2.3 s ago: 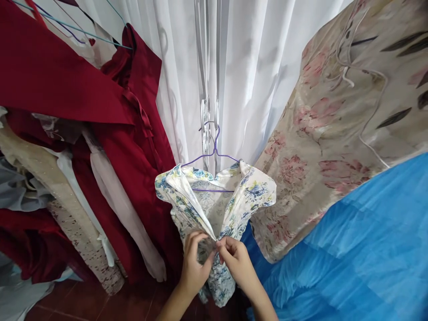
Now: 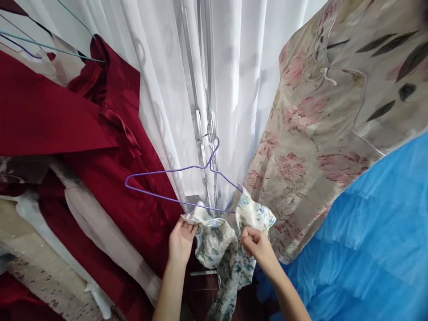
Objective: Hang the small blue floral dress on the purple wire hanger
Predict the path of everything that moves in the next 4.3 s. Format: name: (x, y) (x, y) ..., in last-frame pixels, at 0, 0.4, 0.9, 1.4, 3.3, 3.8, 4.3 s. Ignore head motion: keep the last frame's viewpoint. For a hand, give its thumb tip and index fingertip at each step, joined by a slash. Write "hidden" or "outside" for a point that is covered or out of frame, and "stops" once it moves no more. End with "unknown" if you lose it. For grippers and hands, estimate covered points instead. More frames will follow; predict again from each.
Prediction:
small blue floral dress: (234, 250) (244, 297) (272, 268) (225, 261) hidden hidden (207, 251)
purple wire hanger: (197, 178) (197, 178) (197, 178) (197, 178) hidden hidden (205, 182)
right hand: (239, 240)/(244, 247) (242, 278)/(236, 272) (284, 222)/(292, 224) (250, 186)/(241, 177) outside unknown

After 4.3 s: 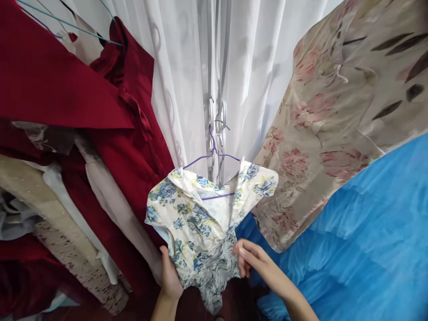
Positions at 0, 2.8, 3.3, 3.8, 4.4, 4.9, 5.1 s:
small blue floral dress: (209, 227) (227, 264) (250, 244) (232, 226) (215, 215) (224, 221) (227, 230)
purple wire hanger: (214, 162) (214, 162) (214, 162) (214, 162) (214, 162) (213, 149) (196, 161)
left hand: (184, 238)/(194, 229) (237, 225)/(240, 216) (226, 243)/(227, 241) (200, 235)/(195, 238) (172, 166)/(167, 157) (176, 162)/(179, 163) (182, 173)/(178, 177)
right hand: (238, 249)/(238, 260) (246, 239)/(224, 240) (288, 200)/(293, 202) (247, 168)/(244, 166) (253, 174)/(246, 167) (283, 164)/(274, 168) (272, 169)/(258, 175)

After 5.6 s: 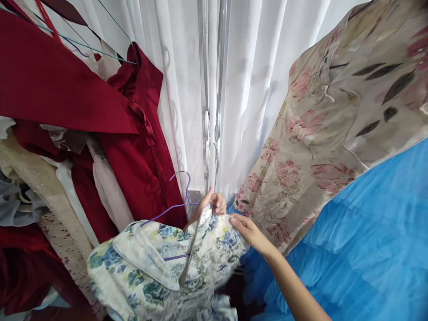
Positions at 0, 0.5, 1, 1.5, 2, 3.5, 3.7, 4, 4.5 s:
small blue floral dress: (174, 272) (219, 231) (204, 221) (204, 230) (219, 225) (218, 227) (232, 238) (242, 266) (244, 277)
purple wire hanger: (182, 210) (233, 154) (205, 168) (211, 169) stops
right hand: (232, 220)/(227, 221) (276, 190)/(270, 191) (266, 200)/(262, 198) (210, 233)/(210, 246) (218, 240)/(214, 255) (217, 218)/(215, 229) (243, 238)/(240, 251) (240, 272)/(244, 276) (252, 239)/(248, 243)

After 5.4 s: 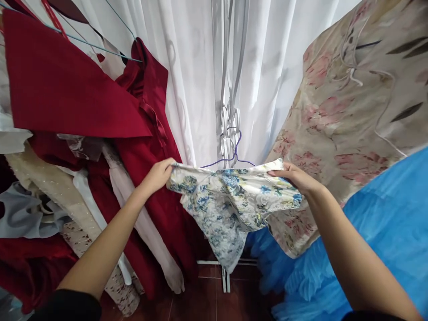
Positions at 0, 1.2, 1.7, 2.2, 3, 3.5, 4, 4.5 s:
small blue floral dress: (231, 205) hidden hidden (226, 225) (225, 216) (231, 222) (231, 219) (232, 217)
right hand: (268, 174)/(267, 174) (262, 256)/(249, 247) (275, 270)/(263, 271) (247, 247)/(243, 246) (232, 235)/(235, 245) (232, 181)/(231, 187) (236, 194)/(233, 189) (234, 194)/(234, 196)

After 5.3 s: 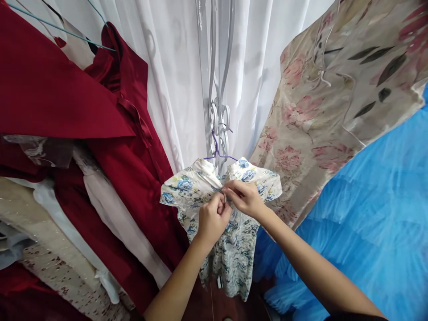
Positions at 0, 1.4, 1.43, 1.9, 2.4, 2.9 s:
small blue floral dress: (226, 225) (225, 219) (227, 218) (246, 252) (274, 271) (256, 226)
right hand: (227, 190)/(225, 192) (219, 223)/(219, 227) (222, 222)/(223, 227) (255, 262)/(252, 252) unknown

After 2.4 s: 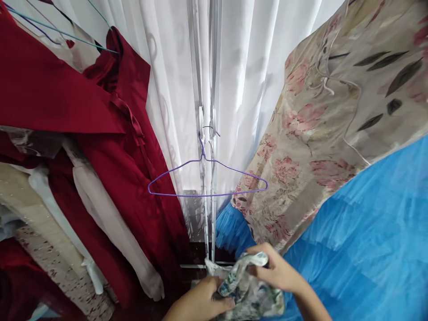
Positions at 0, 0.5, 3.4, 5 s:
small blue floral dress: (246, 290) (229, 238) (195, 224) (204, 220)
left hand: (231, 299)/(236, 278) (194, 239)/(196, 240) (180, 252)/(179, 246) (212, 264)/(210, 265)

